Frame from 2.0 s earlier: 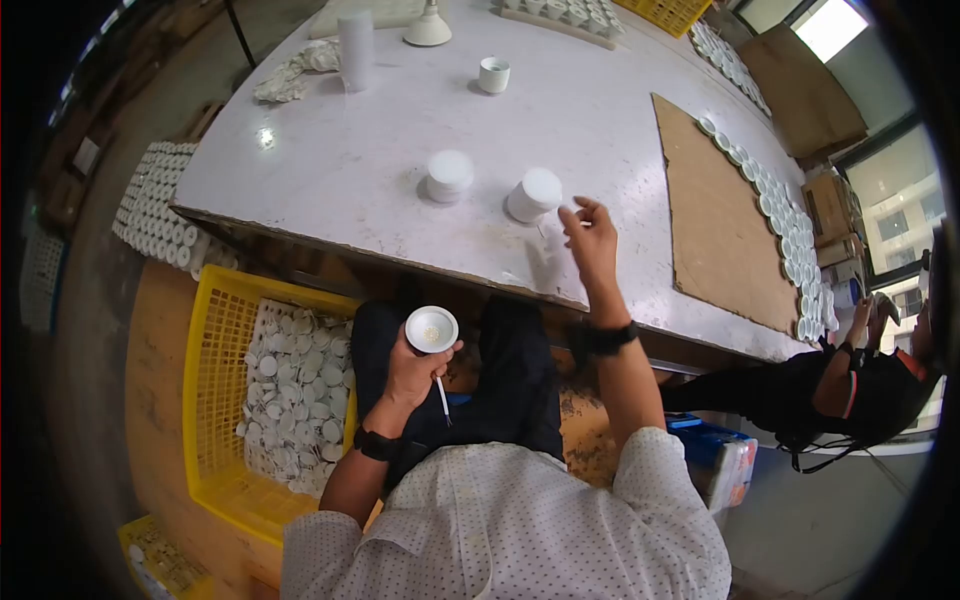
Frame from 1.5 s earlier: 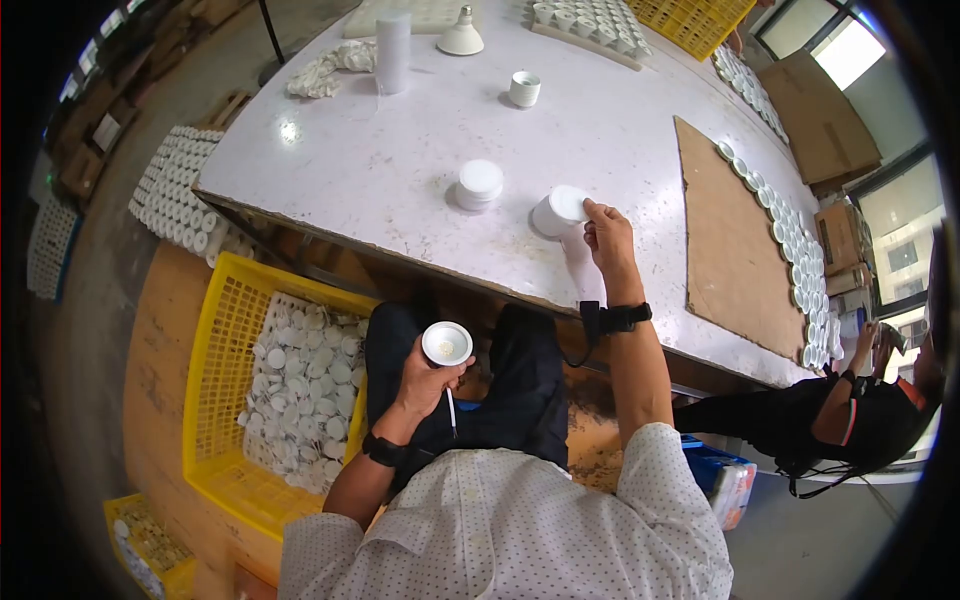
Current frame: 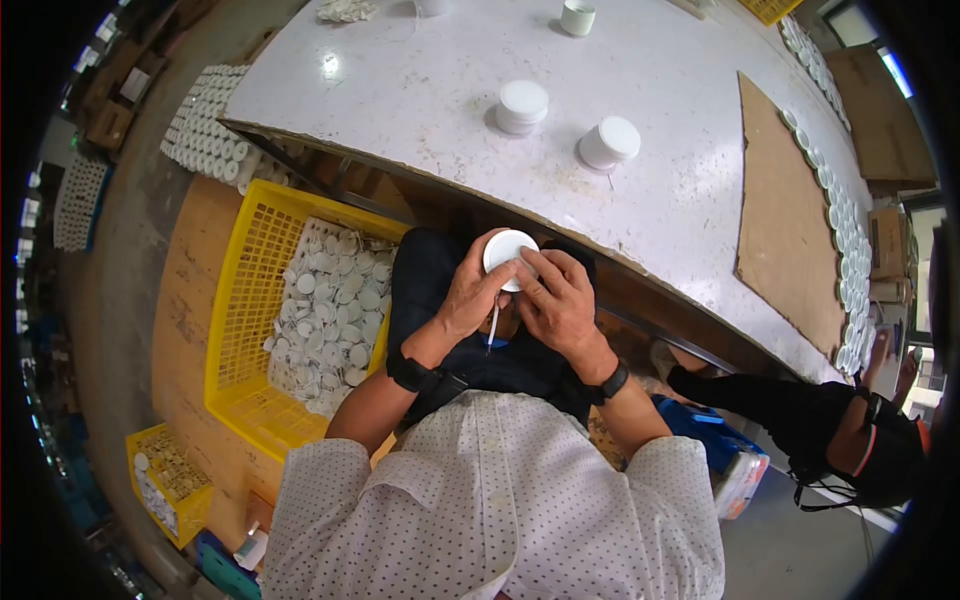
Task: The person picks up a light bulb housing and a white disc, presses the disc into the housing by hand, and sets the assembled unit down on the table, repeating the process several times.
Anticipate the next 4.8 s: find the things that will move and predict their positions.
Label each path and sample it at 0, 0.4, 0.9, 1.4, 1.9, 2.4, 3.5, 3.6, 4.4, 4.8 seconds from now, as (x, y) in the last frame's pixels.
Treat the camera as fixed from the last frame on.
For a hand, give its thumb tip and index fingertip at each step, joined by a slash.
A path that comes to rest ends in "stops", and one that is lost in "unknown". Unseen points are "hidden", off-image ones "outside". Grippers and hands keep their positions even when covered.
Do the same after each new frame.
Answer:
white lamp housing with wire: (510, 259) (510, 268) (380, 254) hidden hidden hidden hidden hidden hidden hidden
white disc: (510, 258) (510, 267) (381, 252) hidden hidden hidden hidden hidden hidden hidden
white lamp housing with wire: hidden (799, 254) (799, 254) (797, 252) (684, 238) (517, 270) (479, 280) (483, 275) (508, 277) (510, 279)
white disc: (619, 135) (619, 135) (619, 135) (619, 135) (619, 135) (619, 135) (642, 167) (632, 181) (509, 274) (510, 277)
left hand: (513, 263)/(513, 236) (507, 262)/(509, 239) (373, 247)/(376, 234) (296, 324)/(290, 321) (456, 274)/(462, 263) (528, 297)/(522, 259) (495, 305)/(487, 258) (498, 301)/(490, 253) (514, 283)/(507, 245) (512, 284)/(507, 249)
right hand: (527, 297)/(519, 265) (523, 302)/(516, 274) (707, 221)/(721, 204) (760, 244)/(759, 243) (631, 300)/(634, 282) (518, 376)/(507, 360) (652, 179)/(642, 179) (641, 195)/(632, 192) (521, 270)/(533, 270) (521, 273)/(538, 281)

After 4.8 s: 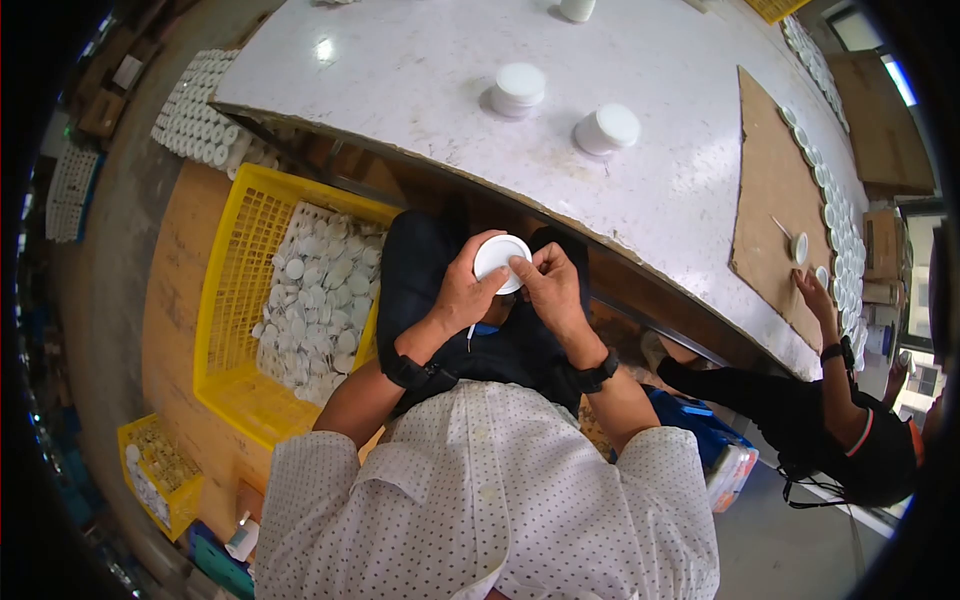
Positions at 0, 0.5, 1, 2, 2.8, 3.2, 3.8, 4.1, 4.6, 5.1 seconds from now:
white lamp housing with wire: (502, 264) (360, 244) hidden hidden hidden hidden hidden hidden hidden hidden
white disc: (502, 262) (351, 247) hidden hidden hidden hidden hidden hidden hidden hidden
white lamp housing with wire: (799, 249) (799, 249) (800, 210) (764, 211) (464, 243) (445, 263) (468, 259) (479, 256) (482, 268) (491, 265)
white disc: (618, 123) (618, 123) (618, 123) (618, 123) (618, 123) (615, 124) (615, 192) (519, 256) (498, 259) (491, 263)
left hand: (504, 270)/(500, 234) (343, 230)/(343, 228) (284, 316)/(277, 310) (444, 266)/(446, 254) (498, 272)/(480, 239) (486, 284)/(469, 255) (502, 287)/(492, 241) (516, 277)/(507, 234) (502, 259)/(501, 235) (492, 256)/(497, 236)
right hand: (513, 259)/(530, 267) (721, 198)/(720, 191) (759, 210)/(756, 210) (735, 254)/(736, 248) (586, 230)/(593, 231) (626, 124)/(636, 143) (625, 202)/(614, 200) (546, 274)/(534, 253) (516, 290)/(509, 262) (515, 294)/(507, 268)

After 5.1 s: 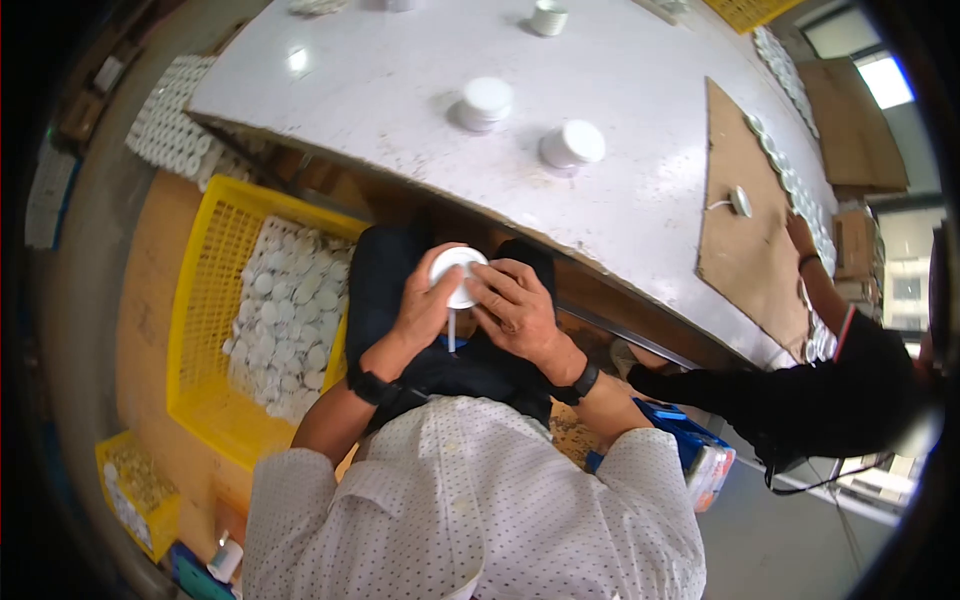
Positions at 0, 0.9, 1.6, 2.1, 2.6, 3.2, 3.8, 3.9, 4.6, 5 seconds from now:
white lamp housing with wire: (739, 201) (734, 188) (579, 243) (433, 264) (413, 280) (423, 275) (466, 276) (466, 277) (445, 281) (282, 265)
white disc: (583, 141) (583, 141) (583, 141) (583, 141) (583, 139) (600, 174) (479, 266) (475, 269) (455, 278) (280, 266)
left hand: (459, 269)/(463, 249) (270, 326)/(257, 317) (482, 308)/(480, 263) (461, 292)/(446, 252) (445, 303)/(431, 267) (454, 298)/(438, 256) (484, 288)/(469, 244) (483, 285)/(469, 244) (453, 274)/(455, 250) (280, 273)/(271, 257)
right hand: (483, 306)/(474, 281) (710, 223)/(714, 232) (559, 329)/(553, 324) (514, 299)/(519, 287) (593, 135)/(601, 151) (614, 181)/(615, 181) (486, 262)/(496, 259) (479, 264)/(496, 261) (468, 266)/(482, 270) (637, 214)/(638, 218)

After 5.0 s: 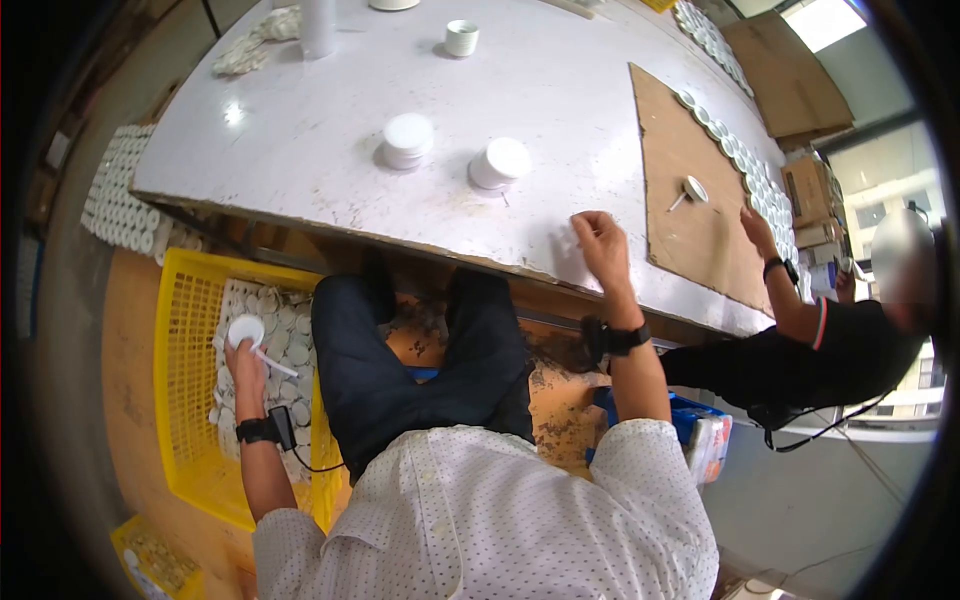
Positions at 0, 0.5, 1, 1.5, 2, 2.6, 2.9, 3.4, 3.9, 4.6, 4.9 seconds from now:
white lamp housing with wire: (694, 189) (692, 183) (625, 198) (427, 313) (312, 318) (303, 343) (349, 344) (393, 319) (391, 325) (390, 333) (398, 331)
white disc: (507, 157) (507, 157) (507, 157) (507, 157) (507, 157) (513, 148) (529, 160) (466, 277) (429, 298) (409, 319) (410, 323)
left hand: (247, 338)/(235, 325) (257, 383)/(249, 376) (339, 319)/(336, 305) (435, 351)/(420, 304) (353, 331)/(329, 284) (360, 358)/(336, 299) (394, 359)/(369, 303) (428, 331)/(410, 279) (430, 333)/(406, 281) (411, 317)/(405, 293) (408, 319)/(407, 297)
right hand: (575, 218)/(577, 221) (666, 209)/(672, 216) (633, 268)/(630, 260) (468, 391)/(465, 388) (501, 212)/(516, 205) (528, 144)/(530, 151) (546, 160)/(546, 164) (475, 265)/(475, 266) (443, 296)/(446, 296) (419, 321)/(434, 308) (417, 324)/(435, 320)

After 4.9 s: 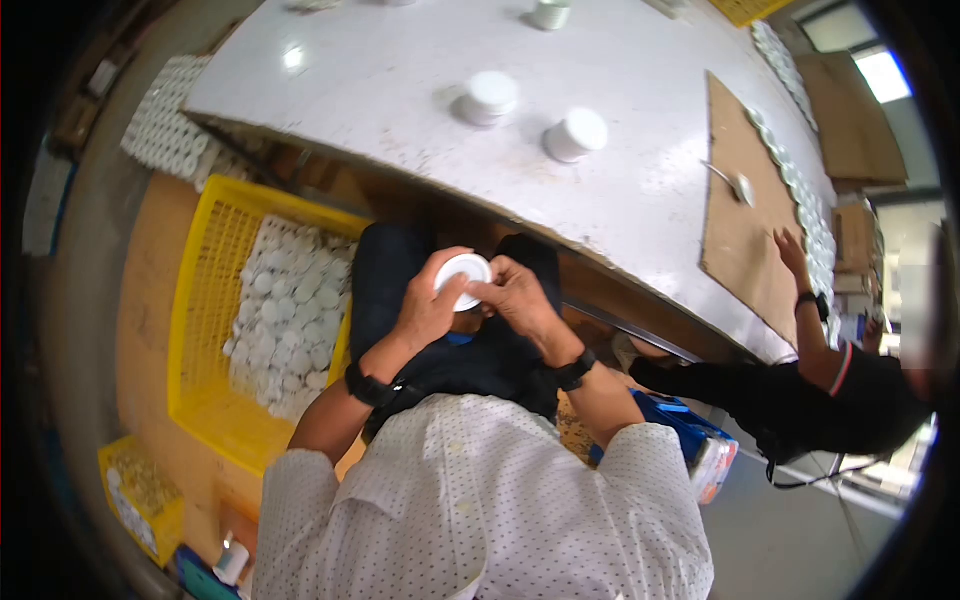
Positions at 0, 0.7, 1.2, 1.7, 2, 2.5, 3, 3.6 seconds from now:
white lamp housing with wire: (463, 282) (276, 312) hidden hidden hidden hidden hidden hidden
white disc: (463, 280) (276, 311) hidden hidden hidden hidden hidden hidden
white lamp housing with wire: (742, 190) (742, 190) (693, 167) (553, 244) (460, 265) (429, 282) (431, 285) (469, 270)
white disc: (586, 129) (586, 129) (586, 129) (586, 129) (586, 129) (586, 127) (608, 150) (543, 219)
left hand: (462, 276)/(465, 253) (281, 313)/(271, 300) (316, 309)/(312, 298) (491, 286)/(490, 259) (469, 293)/(461, 258) (451, 304)/(440, 268) (452, 309)/(443, 268) (484, 295)/(474, 247)
right hand: (470, 283)/(488, 283) (703, 166)/(702, 151) (668, 198)/(663, 190) (510, 343)/(499, 323) (479, 360)/(458, 348) (591, 124)/(603, 130) (624, 157)/(615, 158) (557, 220)/(549, 227)

